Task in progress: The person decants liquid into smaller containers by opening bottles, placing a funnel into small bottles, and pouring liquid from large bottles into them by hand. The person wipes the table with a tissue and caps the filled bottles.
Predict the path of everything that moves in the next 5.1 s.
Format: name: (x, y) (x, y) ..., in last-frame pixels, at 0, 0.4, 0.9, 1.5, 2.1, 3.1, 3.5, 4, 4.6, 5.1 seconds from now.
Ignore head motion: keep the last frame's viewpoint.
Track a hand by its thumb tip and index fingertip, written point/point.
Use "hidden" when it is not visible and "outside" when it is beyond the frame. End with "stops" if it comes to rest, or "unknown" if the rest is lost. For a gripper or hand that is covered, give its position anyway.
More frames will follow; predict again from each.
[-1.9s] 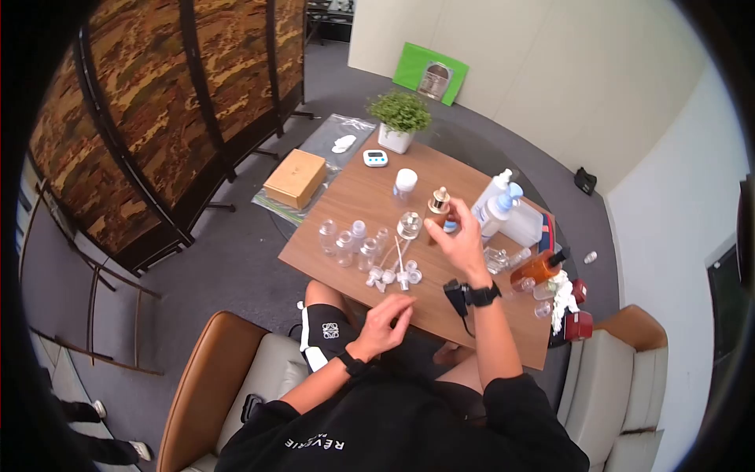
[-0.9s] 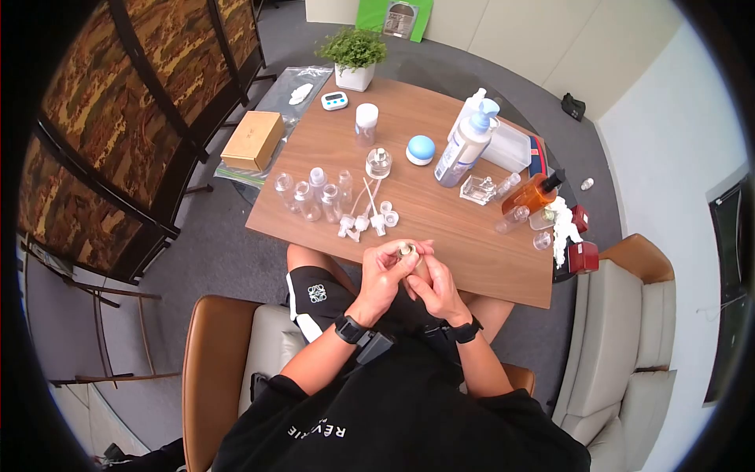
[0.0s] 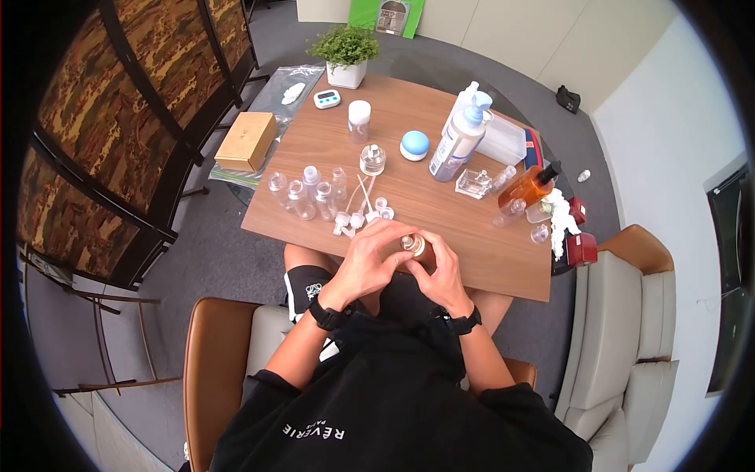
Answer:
tan foundation bottle with gold pump: (416, 249) (415, 245) (416, 246) (416, 247) (416, 247) (415, 249) (415, 254) (421, 261) (408, 251) (358, 117)
left hand: (407, 253)/(415, 228) (403, 248)/(405, 233) (403, 252)/(412, 234) (404, 255)/(412, 237) (402, 252)/(409, 236) (402, 254)/(411, 234) (403, 256)/(416, 243) (416, 257)/(418, 239) (400, 244)/(403, 224) (344, 299)/(343, 286)
right hand: (408, 259)/(418, 231) (410, 257)/(417, 231) (412, 259)/(418, 231) (411, 259)/(417, 231) (409, 258)/(416, 230) (411, 260)/(415, 231) (408, 265)/(414, 237) (415, 277)/(414, 249) (407, 262)/(395, 239) (345, 123)/(352, 105)

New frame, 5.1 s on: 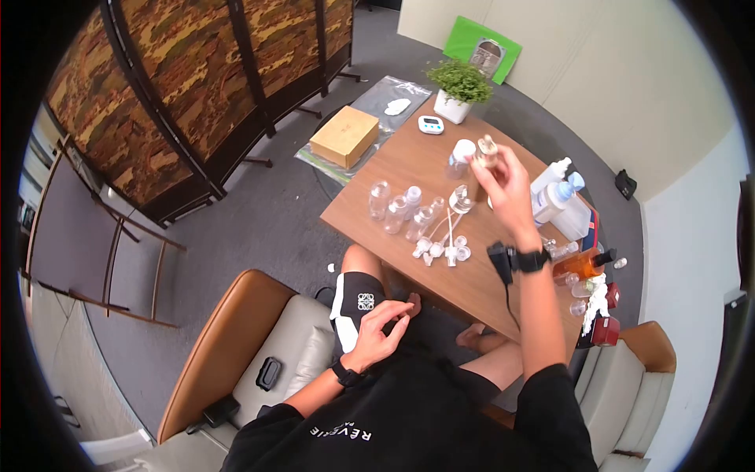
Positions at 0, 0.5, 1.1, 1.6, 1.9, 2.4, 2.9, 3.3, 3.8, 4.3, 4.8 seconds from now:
tan foundation bottle with gold pump: (484, 163) (412, 159) stops
small slim clear bottle: (434, 210) (434, 210) (432, 205) (431, 201) (430, 199) (447, 192) (442, 195) stops
left hand: (407, 318)/(411, 305) (366, 325)/(370, 310) (364, 321)/(368, 307) (357, 329)/(359, 316) (359, 329)/(361, 316) (339, 344)/(339, 331) (335, 344)/(336, 331) (413, 320)/(423, 308) (477, 291)/(485, 288) (475, 290)/(483, 288) (498, 295)/(507, 292)
right hand: (474, 165)/(481, 150) (409, 163)/(416, 147) (426, 158)/(440, 149) (420, 192)/(425, 197) (423, 189)/(427, 185) (451, 191)/(449, 178) (451, 197)/(450, 165) (526, 264)/(523, 266) (526, 303)/(524, 306) (527, 312)/(526, 304) (583, 326)/(588, 316)

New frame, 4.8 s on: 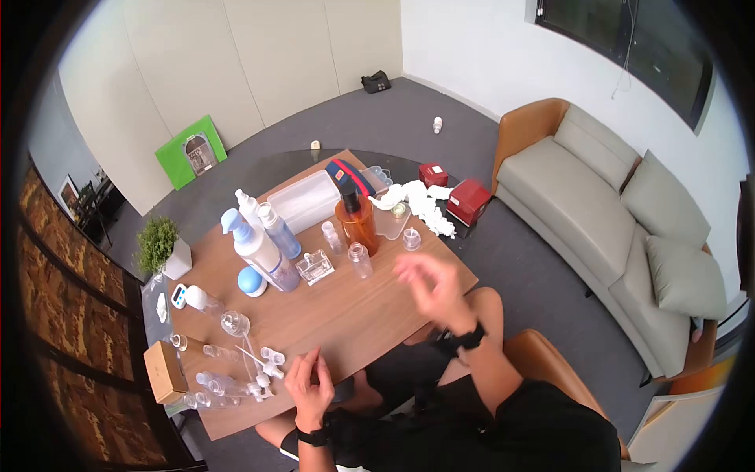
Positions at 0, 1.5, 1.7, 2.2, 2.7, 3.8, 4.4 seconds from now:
crumpled white tissue: (440, 192) (435, 184) (435, 188) (430, 169) (429, 170) hidden hidden
left hand: (319, 359)/(319, 349) (316, 360)/(316, 355) (315, 359)/(315, 354) (315, 360)/(315, 354) (315, 360)/(315, 354) (213, 415)/(189, 408) (218, 404)/(205, 401)
right hand: (408, 272)/(399, 260) (447, 177)/(442, 176) (443, 178)/(445, 178) (438, 159)/(433, 156) (441, 161)/(436, 157) (357, 306)/(356, 303) (352, 312)/(351, 312)

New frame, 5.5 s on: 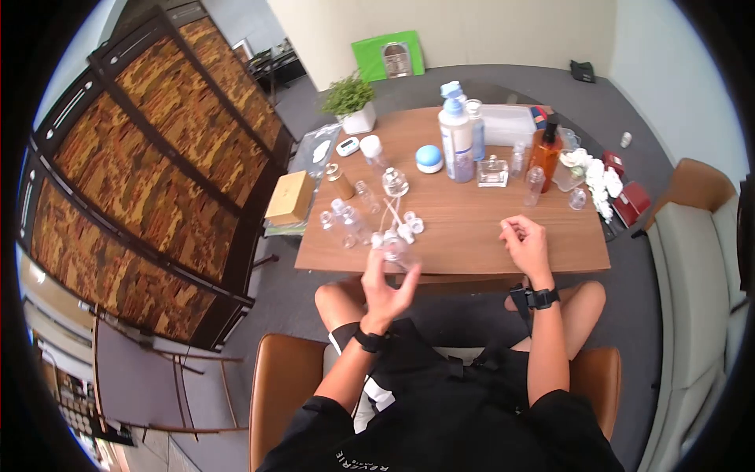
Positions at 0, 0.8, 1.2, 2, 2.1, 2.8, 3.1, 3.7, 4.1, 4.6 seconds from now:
clear open plastic bottle with teal label: (395, 253) (460, 227) (459, 228) (461, 227) (461, 227) (461, 228) (462, 228) (460, 230) (464, 224) (464, 224)
left hand: (416, 266)/(396, 249) (467, 241)/(459, 217) (467, 242)/(459, 218) (468, 242)/(459, 219) (468, 242)/(459, 219) (467, 242)/(459, 219) (469, 242)/(460, 218) (469, 245)/(460, 220) (453, 217)/(442, 193) (429, 150)/(410, 129)
right hand: (503, 222)/(502, 226) (539, 192)/(551, 178) (527, 197)/(542, 179) (526, 210)/(538, 189) (527, 211)/(540, 191) (536, 219)/(537, 216) (537, 219)/(535, 218) stops

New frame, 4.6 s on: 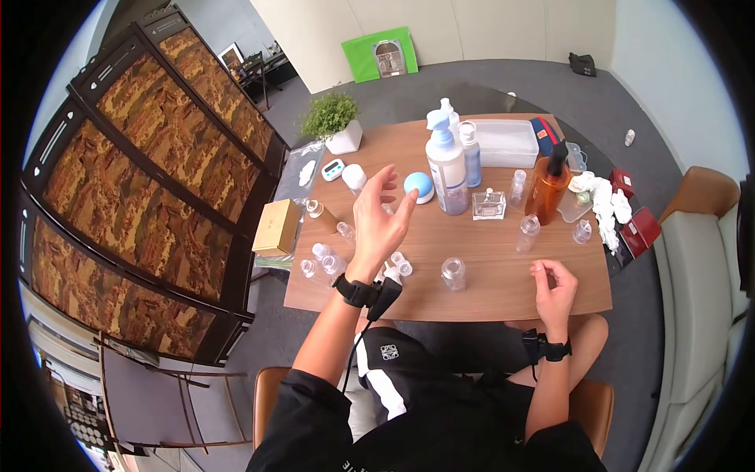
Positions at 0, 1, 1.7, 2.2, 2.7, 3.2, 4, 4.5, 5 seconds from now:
clear open plastic bottle: (315, 273) (315, 273) (315, 273) (316, 273) (296, 245) (299, 235) stops
left hand: (414, 193)/(392, 167) (320, 307)/(308, 300) (340, 293)/(327, 290) (337, 283)/(315, 276) (316, 256)/(300, 250) (325, 274)/(310, 254) (332, 254)/(321, 255) (328, 300)/(328, 302) (441, 301)/(425, 270)

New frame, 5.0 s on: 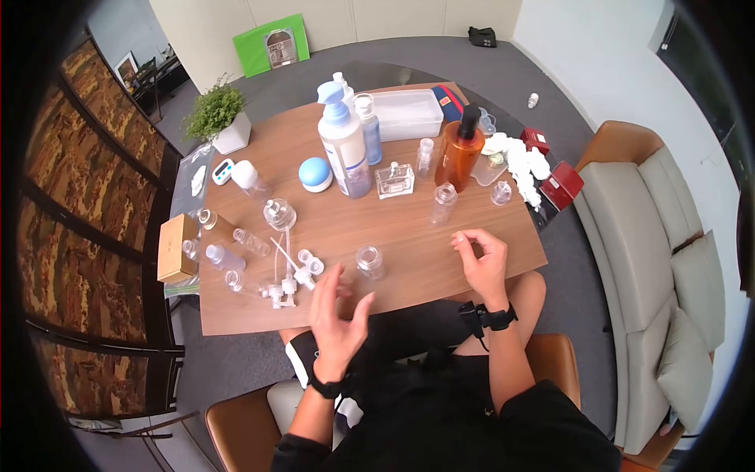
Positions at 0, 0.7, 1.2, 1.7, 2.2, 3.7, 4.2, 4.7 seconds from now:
large white lotion bottle with blue pump: (344, 145) (344, 145) (344, 145) (344, 145) (344, 146) (432, 225) (430, 215) (426, 215)
left hand: (365, 295)/(339, 265) (381, 271)/(360, 253) (380, 272)/(360, 252) (378, 271)/(358, 254) (370, 270)/(350, 250) (403, 243)/(389, 206) (454, 230)/(459, 193) (451, 222)/(447, 194)
right hand: (456, 235)/(455, 237) (484, 221)/(469, 216) (500, 214)/(480, 200) (357, 145)/(376, 99) (325, 155)/(352, 106) (417, 240)/(449, 190) (406, 250)/(441, 193) (406, 243)/(441, 197)

